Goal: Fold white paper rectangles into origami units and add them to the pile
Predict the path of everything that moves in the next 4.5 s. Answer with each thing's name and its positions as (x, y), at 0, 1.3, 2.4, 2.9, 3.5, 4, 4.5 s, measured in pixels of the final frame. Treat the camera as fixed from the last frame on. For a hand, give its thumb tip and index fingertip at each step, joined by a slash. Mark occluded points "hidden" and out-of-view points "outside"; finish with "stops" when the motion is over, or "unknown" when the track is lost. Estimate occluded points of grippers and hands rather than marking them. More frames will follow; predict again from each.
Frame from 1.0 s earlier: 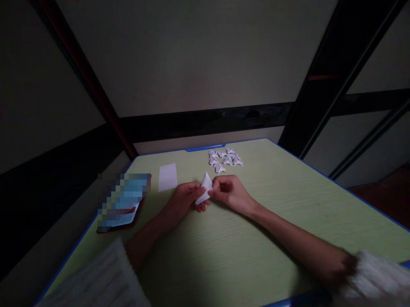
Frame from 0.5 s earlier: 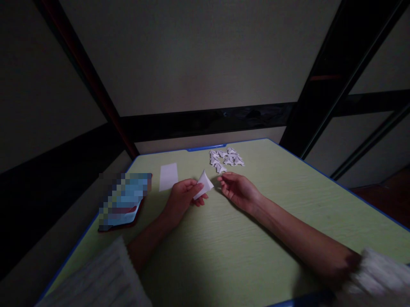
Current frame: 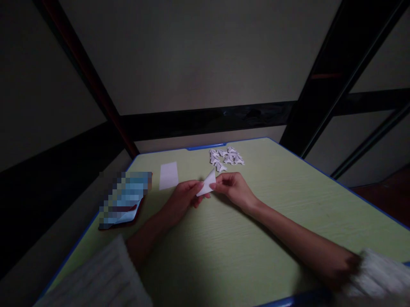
white folded paper: (208, 184) (209, 187) (208, 189) (212, 193) (216, 199) (217, 200) (214, 203)
left hand: (206, 185)/(208, 193) (205, 189)/(200, 202) (208, 191)/(203, 204) (212, 194)/(208, 207) (216, 200)/(208, 213) (217, 201)/(208, 214) (220, 195)/(213, 208)

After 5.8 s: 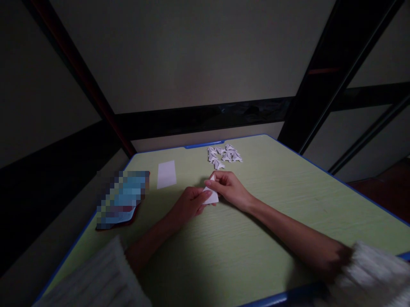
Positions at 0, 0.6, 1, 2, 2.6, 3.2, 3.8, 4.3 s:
white folded paper: (211, 195) (212, 188) (214, 185) (216, 183) (213, 194) (207, 180) (191, 185) hidden
left hand: (212, 191)/(214, 207) (211, 186)/(210, 203) (208, 184)/(206, 206) (206, 182)/(208, 191) (211, 187)/(210, 199) (197, 177)/(198, 183) (184, 174)/(185, 182) unknown
right hand: (204, 183)/(212, 190) (210, 173)/(215, 185) (215, 167)/(221, 182) (219, 165)/(223, 179) (210, 174)/(212, 186) (214, 170)/(212, 177) (206, 189)/(207, 193) (208, 187)/(205, 190)

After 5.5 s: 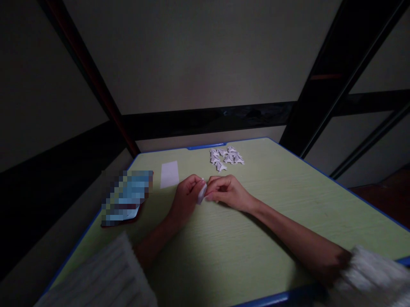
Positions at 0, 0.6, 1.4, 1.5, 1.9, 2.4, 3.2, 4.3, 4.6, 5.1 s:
white folded paper: (202, 192) (207, 188) (210, 195) (209, 196) (206, 186) (208, 185) (208, 181) (209, 180) (208, 181) (209, 189)
left hand: (205, 183)/(203, 190) (205, 184)/(207, 188) (211, 188)/(210, 192) (210, 187)/(210, 193) (202, 180)/(204, 187) (203, 180)/(205, 189) (202, 181)/(201, 191) (204, 184)/(203, 189) (203, 182)/(210, 192) (207, 186)/(214, 200)
right hand: (205, 199)/(206, 199) (206, 184)/(212, 189) (212, 189)/(215, 194) (211, 190)/(215, 195) (205, 183)/(208, 188) (209, 179)/(211, 189) (210, 181)/(216, 186) (212, 179)/(216, 184) (212, 179)/(219, 188) (214, 184)/(220, 195)

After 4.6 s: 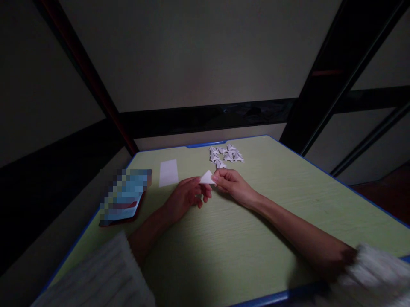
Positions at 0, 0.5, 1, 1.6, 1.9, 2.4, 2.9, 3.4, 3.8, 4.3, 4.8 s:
white folded paper: (208, 178) (209, 186) (203, 187) (206, 178) (206, 178) (210, 180) (203, 175) (203, 186) (208, 186) (207, 187) (208, 178)
left hand: (202, 179)/(210, 189) (207, 184)/(214, 197) (207, 182)/(198, 190) (207, 181)/(200, 182) (210, 188)/(203, 182) (212, 188)/(207, 183) (200, 176)/(201, 175) (209, 186)/(204, 195) (218, 196)/(209, 202) (214, 194)/(208, 202) (199, 179)/(197, 186)
right hand: (212, 176)/(219, 186) (213, 182)/(220, 192) (209, 182)/(216, 194) (210, 181)/(216, 189) (209, 182)/(215, 187) (212, 183)/(214, 183) (213, 183)/(217, 185) (211, 197)/(216, 198) (204, 209)/(217, 202) (207, 205)/(218, 201) (224, 167)/(227, 174)

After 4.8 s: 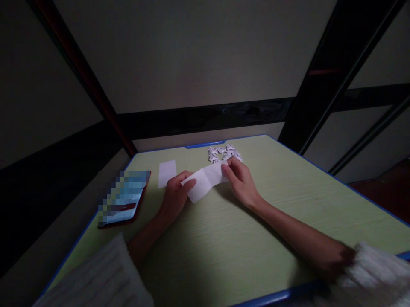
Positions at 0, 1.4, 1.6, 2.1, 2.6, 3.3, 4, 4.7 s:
white folded paper: (206, 179) (214, 194) (214, 193) (214, 191) (207, 184) (204, 191) (207, 194) (212, 202)
left hand: (197, 180)/(196, 188) (199, 180)/(198, 179) (202, 182)/(200, 179) (203, 183)/(201, 182) (204, 183)/(199, 177) (200, 180)/(202, 179) (202, 182)/(203, 188) (210, 191)/(206, 199)
right hand: (222, 167)/(225, 175) (206, 187)/(212, 186) (206, 184)/(211, 186) (207, 181)/(214, 184) (210, 178)/(216, 181) (208, 181)/(216, 186) (206, 182)/(208, 182) (204, 186)/(211, 186)

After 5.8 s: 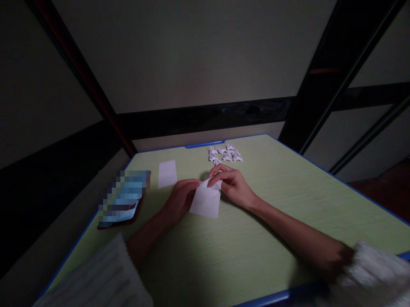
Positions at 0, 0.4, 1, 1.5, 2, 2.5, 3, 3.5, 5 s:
left hand: (203, 184)/(205, 189) (203, 182)/(202, 192) (207, 185)/(205, 194) (207, 188)/(205, 192) (204, 184)/(204, 190) (200, 179)/(201, 186) (205, 184)/(204, 191) (207, 187)/(205, 193) (183, 180)/(178, 169)
right hand: (215, 183)/(208, 189) (216, 181)/(209, 174) (215, 181)/(210, 182) (209, 182)/(206, 183) (206, 180)/(213, 193) (206, 180)/(215, 194) (209, 181)/(215, 192) stops

